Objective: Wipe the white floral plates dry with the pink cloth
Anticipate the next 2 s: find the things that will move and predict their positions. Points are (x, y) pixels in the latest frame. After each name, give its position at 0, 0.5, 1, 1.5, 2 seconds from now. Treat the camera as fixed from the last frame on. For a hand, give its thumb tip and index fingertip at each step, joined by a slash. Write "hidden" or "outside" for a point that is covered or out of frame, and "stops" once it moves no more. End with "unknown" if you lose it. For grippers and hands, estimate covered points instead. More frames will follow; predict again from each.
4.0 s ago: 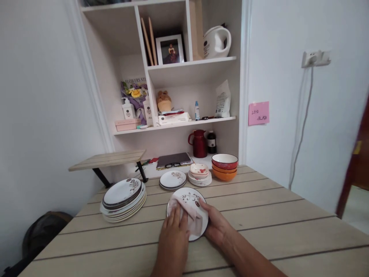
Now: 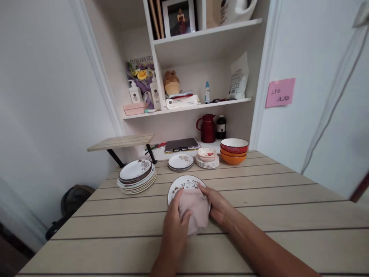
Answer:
pink cloth: (194, 209) (199, 211) (192, 208) (198, 210) (198, 216)
left hand: (186, 209)/(181, 191) (187, 210)/(191, 193) (177, 202)/(172, 188) (187, 215)/(199, 202) (197, 228)/(197, 202)

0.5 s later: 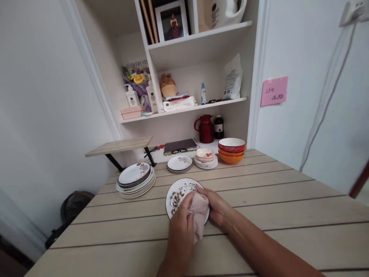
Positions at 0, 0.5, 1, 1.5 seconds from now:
pink cloth: (198, 213) (190, 210) (197, 211) (198, 218)
left hand: (186, 212)/(189, 195) (176, 204)/(170, 191) (187, 217)/(197, 203) (197, 230)/(196, 204)

